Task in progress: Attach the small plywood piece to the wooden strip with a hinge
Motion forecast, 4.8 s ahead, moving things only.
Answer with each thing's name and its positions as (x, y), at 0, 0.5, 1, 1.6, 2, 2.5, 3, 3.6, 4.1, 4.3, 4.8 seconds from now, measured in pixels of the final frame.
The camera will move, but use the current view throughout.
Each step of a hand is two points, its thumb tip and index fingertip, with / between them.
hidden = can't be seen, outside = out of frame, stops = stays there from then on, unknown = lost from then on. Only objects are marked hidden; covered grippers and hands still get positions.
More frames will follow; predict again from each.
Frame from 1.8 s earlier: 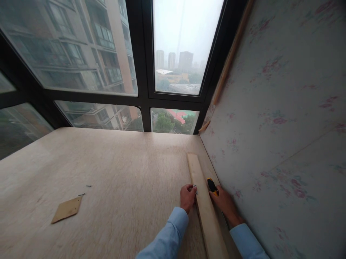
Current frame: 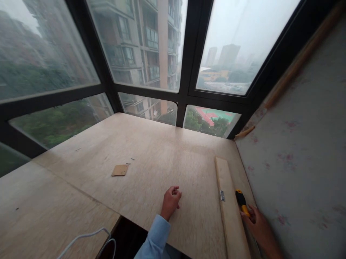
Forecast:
small square plywood piece: (120, 170) (120, 170) (118, 173) (151, 177) (171, 183) (197, 193) (211, 199) (213, 206) (210, 201) stops
left hand: (181, 191)/(179, 188) (121, 175)/(120, 169) (122, 175)/(112, 169) (153, 183)/(145, 169) (172, 189)/(166, 173) (199, 201)/(189, 181) (210, 210)/(201, 188) (213, 207)/(211, 205) (210, 203)/(209, 202) (210, 204)/(208, 203) (208, 205)/(208, 203)

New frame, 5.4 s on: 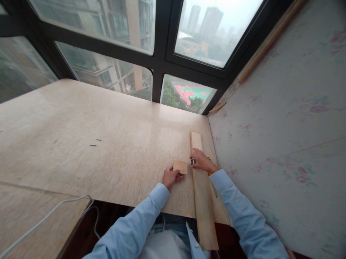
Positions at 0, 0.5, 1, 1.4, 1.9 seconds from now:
small square plywood piece: (180, 168) (187, 161) stops
left hand: (181, 170)/(179, 167) (186, 162)/(185, 161) (190, 162)/(188, 158) stops

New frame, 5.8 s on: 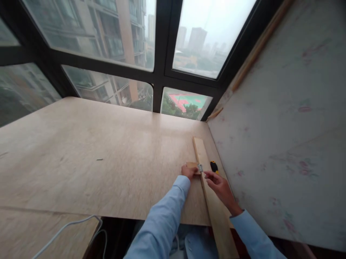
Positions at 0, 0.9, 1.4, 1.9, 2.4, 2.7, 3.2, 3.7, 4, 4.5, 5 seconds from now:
small dark screw: (204, 172) (217, 179) (203, 164) (199, 165) stops
right hand: (207, 179)/(204, 172) (218, 180)/(215, 180) (206, 163)/(201, 163) (201, 163)/(196, 164) (200, 164)/(196, 164) (200, 165)/(196, 165) (199, 164)/(196, 164) (200, 165)/(195, 162) (200, 165)/(196, 163) (203, 166)/(199, 163) (222, 171)/(220, 174)

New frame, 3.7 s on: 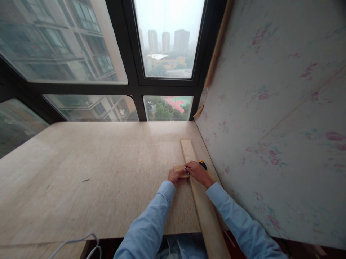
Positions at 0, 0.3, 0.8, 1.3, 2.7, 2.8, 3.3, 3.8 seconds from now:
black and yellow screwdriver: (203, 165) (203, 165) (203, 165) (203, 165) (198, 151) (197, 150) (196, 151) (193, 151)
right hand: (188, 168)/(183, 166) (187, 168)/(184, 167) (190, 169)/(186, 167) (210, 171)/(209, 175) (193, 155)/(195, 150) (193, 155)/(194, 151) (192, 156)/(193, 152) (188, 158)/(193, 152)

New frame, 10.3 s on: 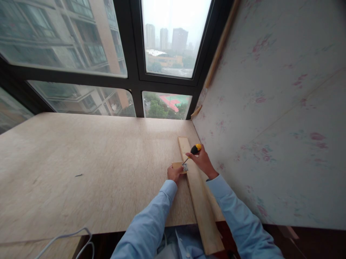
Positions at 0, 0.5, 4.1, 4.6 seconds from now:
black and yellow screwdriver: (195, 150) (194, 150) hidden (200, 162)
small dark screw: (79, 175) (79, 175) (182, 158) (181, 165)
right hand: (187, 153)/(194, 148) (187, 154)/(193, 148) (187, 162)/(187, 159) (185, 166)/(182, 164)

